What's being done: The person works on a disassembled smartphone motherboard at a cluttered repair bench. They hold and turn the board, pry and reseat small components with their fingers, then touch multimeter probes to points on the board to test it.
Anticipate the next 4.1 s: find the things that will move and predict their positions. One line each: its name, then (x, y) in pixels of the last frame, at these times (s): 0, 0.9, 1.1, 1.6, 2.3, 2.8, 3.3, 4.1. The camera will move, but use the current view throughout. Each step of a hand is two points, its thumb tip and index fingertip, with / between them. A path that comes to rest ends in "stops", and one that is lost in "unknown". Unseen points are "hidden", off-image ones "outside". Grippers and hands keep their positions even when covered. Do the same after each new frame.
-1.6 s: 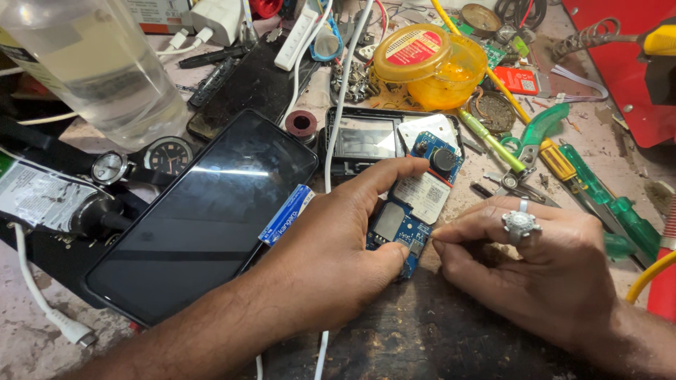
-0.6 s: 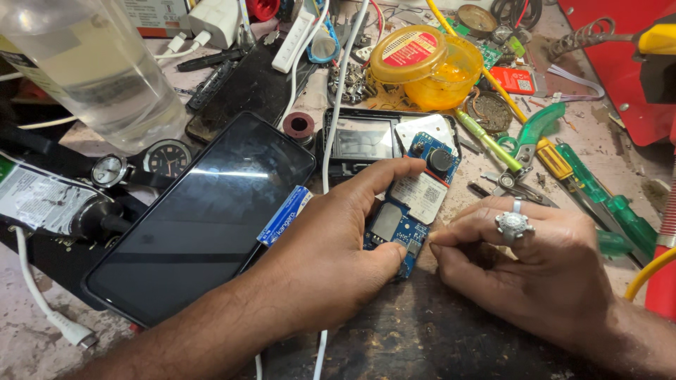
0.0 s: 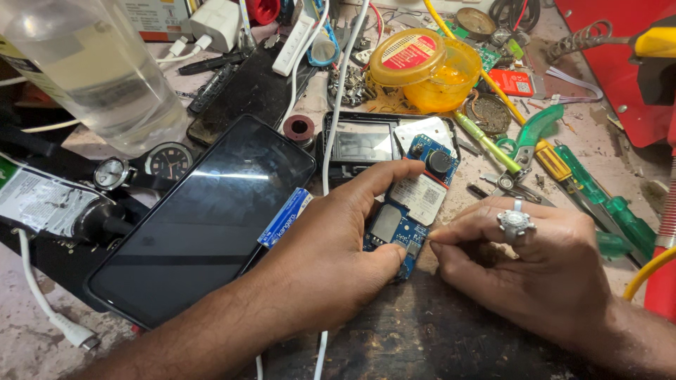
right hand: (442, 251)/(442, 238) (441, 256)/(442, 238) (443, 256)/(443, 238) (439, 254)/(439, 239) (446, 250)/(446, 237) (445, 258)/(446, 245) (447, 259)/(448, 245) (455, 286)/(465, 280)

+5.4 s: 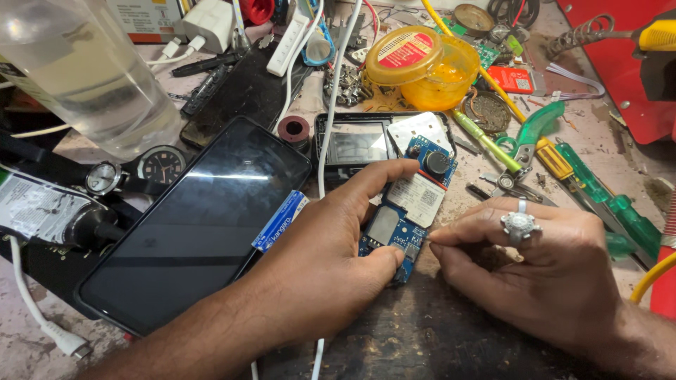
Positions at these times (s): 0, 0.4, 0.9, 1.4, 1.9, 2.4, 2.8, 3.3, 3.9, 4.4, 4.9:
right hand: (446, 253)/(441, 237) (441, 255)/(440, 236) (443, 249)/(441, 238) (443, 252)/(439, 241) (439, 258)/(438, 241) (436, 261)/(436, 239) (437, 269)/(434, 249) (440, 255)/(438, 238) (442, 257)/(439, 239) (441, 269)/(437, 250) (441, 257)/(438, 240)

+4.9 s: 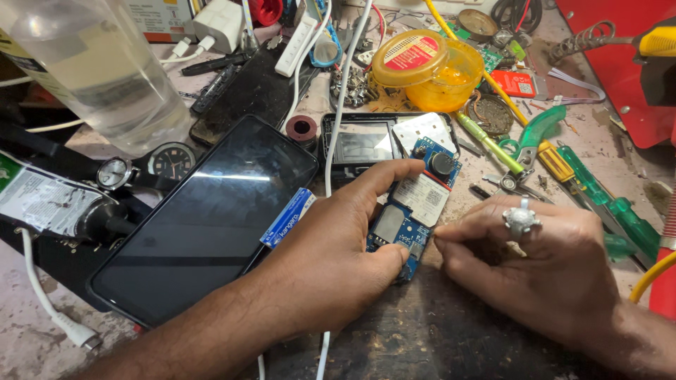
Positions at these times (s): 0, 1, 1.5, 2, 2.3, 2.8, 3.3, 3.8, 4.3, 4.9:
blue phone motherboard: (416, 208) (415, 208) (411, 199) (459, 163) (471, 151) (444, 142) (434, 134) (453, 137) stops
left hand: (400, 252)/(419, 172) (400, 252)/(421, 172) (398, 246)/(410, 161) (471, 216)/(405, 105) (482, 205)/(439, 106) (458, 181)/(430, 122) (450, 157)/(436, 110) (456, 156)/(442, 127) (454, 153)/(452, 119) (454, 153)/(451, 122)
right hand: (449, 250)/(446, 233) (469, 238)/(471, 227) (467, 273)/(470, 262) (530, 179)/(521, 172) (508, 188)/(488, 194) (531, 166)/(509, 182) (506, 170)/(505, 144) (497, 192)/(485, 170) (491, 183)/(484, 168) (489, 185)/(478, 168)

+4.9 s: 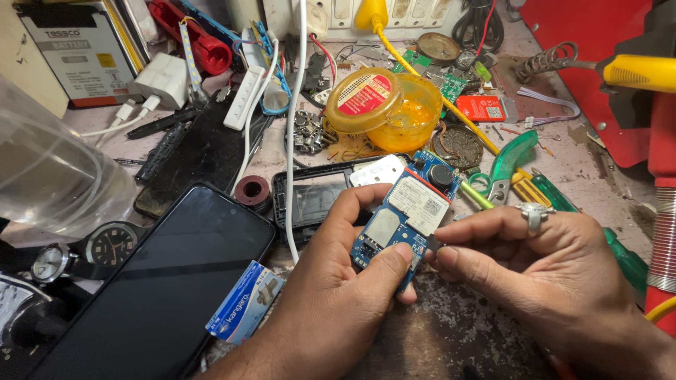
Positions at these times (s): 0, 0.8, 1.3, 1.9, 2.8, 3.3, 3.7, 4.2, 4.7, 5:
left hand: (405, 250)/(404, 202) (413, 253)/(413, 200) (415, 255)/(415, 202) (414, 256)/(414, 202) stops
right hand: (456, 264)/(444, 242) (453, 270)/(441, 245) (457, 275)/(445, 252) (454, 278)/(444, 257) (449, 282)/(443, 257) (452, 285)/(445, 254) (449, 286)/(444, 258) (451, 281)/(446, 253) (449, 283)/(446, 255) (447, 290)/(441, 262)

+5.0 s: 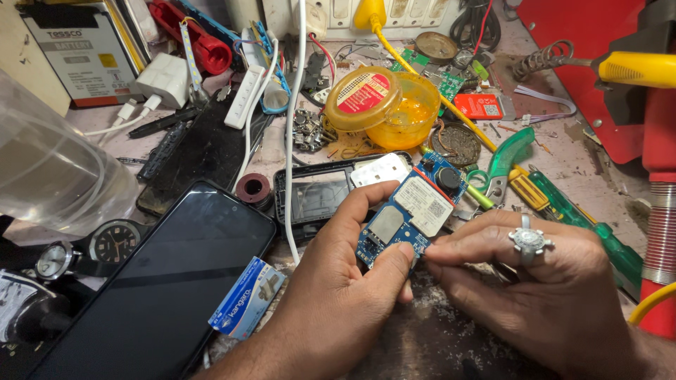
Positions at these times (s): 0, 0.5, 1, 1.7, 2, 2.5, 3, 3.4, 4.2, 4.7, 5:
blue phone motherboard: (413, 217) (412, 215) (404, 216) (420, 260) (397, 277) (415, 299) stops
orange test probe: hidden hidden hidden outside outside outside outside outside outside outside (589, 371)
left hand: (412, 250)/(410, 195) (413, 249)/(407, 192) (407, 255)/(402, 199) outside/(437, 339) outside unknown
right hand: (446, 280)/(440, 252) (451, 273)/(444, 246) (453, 306)/(452, 289) (569, 276)/(564, 263) outside outside outside outside outside outside/(591, 345) (579, 358)/(562, 325)

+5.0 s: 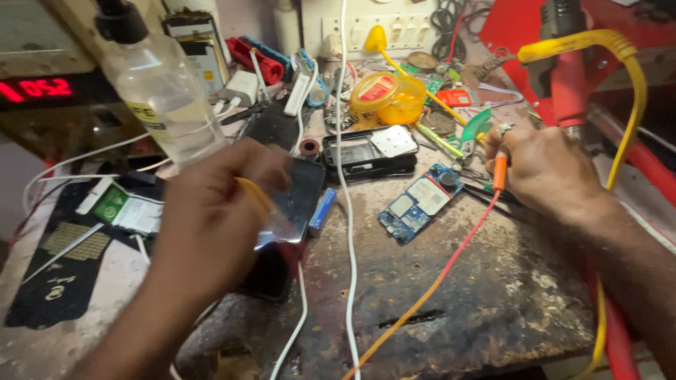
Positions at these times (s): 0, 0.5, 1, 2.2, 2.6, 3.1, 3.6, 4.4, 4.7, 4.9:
orange test probe: (501, 167) (493, 166) (363, 154) (522, 162) (510, 175) (501, 173) (492, 176) stops
red test probe: (184, 165) (171, 167) (162, 168) (379, 163) (383, 174) (381, 175) (378, 174) stops
blue Kangaro staple box: (322, 210) (315, 181) (265, 206) stops
left hand: (280, 168)/(282, 182) (306, 204)/(290, 197) (209, 136)/(203, 177) (407, 161)/(401, 162) (405, 168)/(400, 163) (404, 169)/(398, 167) (398, 170)/(395, 169) (396, 172)/(392, 172) stops
right hand: (497, 164)/(490, 155) (444, 156)/(462, 147) (324, 157)/(339, 145) (476, 173)/(463, 166) (470, 192)/(462, 179) (465, 194)/(453, 184) (459, 195)/(448, 183) (460, 198)/(450, 189) (464, 199)/(455, 186) (465, 199)/(453, 187)

